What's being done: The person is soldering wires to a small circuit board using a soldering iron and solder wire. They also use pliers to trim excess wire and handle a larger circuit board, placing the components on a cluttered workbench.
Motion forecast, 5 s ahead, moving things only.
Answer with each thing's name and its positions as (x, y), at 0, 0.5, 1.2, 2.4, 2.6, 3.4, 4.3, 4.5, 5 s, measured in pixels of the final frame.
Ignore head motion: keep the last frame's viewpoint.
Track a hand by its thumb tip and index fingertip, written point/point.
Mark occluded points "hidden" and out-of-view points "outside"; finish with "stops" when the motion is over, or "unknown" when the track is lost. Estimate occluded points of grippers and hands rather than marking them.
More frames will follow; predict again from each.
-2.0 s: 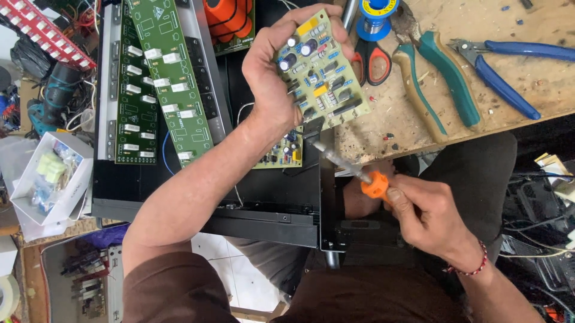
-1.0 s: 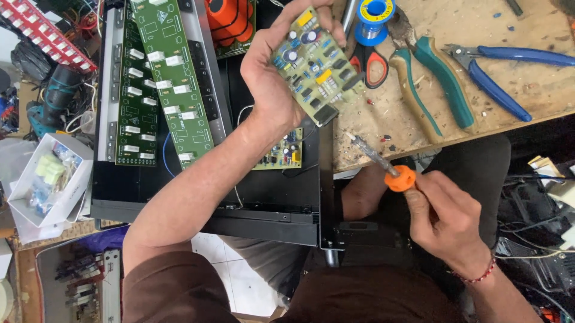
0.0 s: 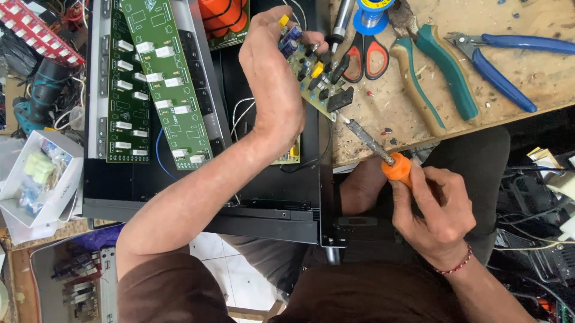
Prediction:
small pale green circuit board with capacitors: (313, 72) (315, 73) (315, 75) (314, 75) (314, 74) (308, 70) (303, 68) (304, 66) (293, 71)
orange-handled soldering iron: (394, 165) (396, 167) (394, 173) (389, 176) (389, 177) (388, 162) (389, 157) (387, 154) (434, 155)
left hand: (270, 29)/(292, 10) (272, 32)/(293, 12) (273, 32)/(294, 12) (273, 37)/(293, 19) (271, 36)/(293, 18) (266, 34)/(300, 13) (270, 31)/(300, 10) (269, 28)/(299, 9) (267, 17)/outside
right hand: (398, 175)/(411, 166) (402, 179)/(415, 167) (397, 188)/(411, 175) (393, 195)/(401, 179) (397, 196)/(395, 182) (393, 179)/(403, 163) (394, 174)/(404, 161) (391, 171)/(402, 155) (438, 169)/(442, 163)

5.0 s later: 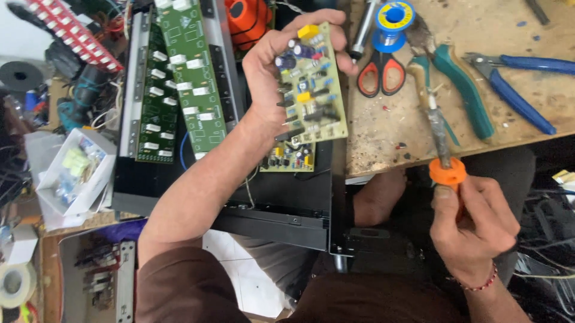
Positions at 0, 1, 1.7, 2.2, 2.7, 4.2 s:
small pale green circuit board with capacitors: (311, 84) (306, 40) (293, 47) (323, 77) (326, 80) (329, 83)
orange-handled soldering iron: (447, 170) (446, 169) (452, 168) (410, 183) (398, 173) (465, 165)
left hand: (290, 36)/(341, 19) (279, 44)/(282, 44) (268, 27)/(290, 9) (295, 42)/(312, 34) (290, 35)/(322, 44) (295, 41)/(321, 38)
right hand: (450, 184)/(454, 178) (447, 184)/(456, 173) (451, 185)/(456, 178) (416, 196)/(424, 183) (402, 189)/(413, 177) (461, 180)/(436, 200)

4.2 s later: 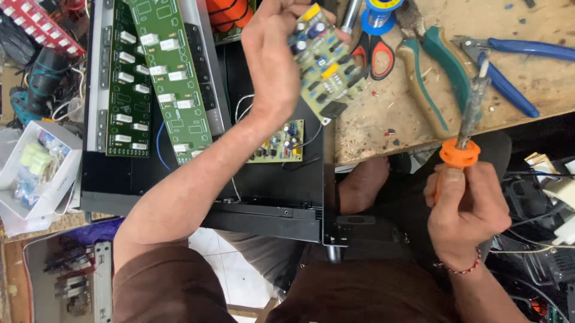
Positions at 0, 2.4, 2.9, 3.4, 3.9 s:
small pale green circuit board with capacitors: (324, 65) (258, 101) (215, 97) (221, 77) (231, 77)
left hand: (288, 16)/(316, 14) (218, 34)/(273, 48) (159, 33)/(216, 44) (153, 23)/(202, 20) (167, 19)/(226, 29)

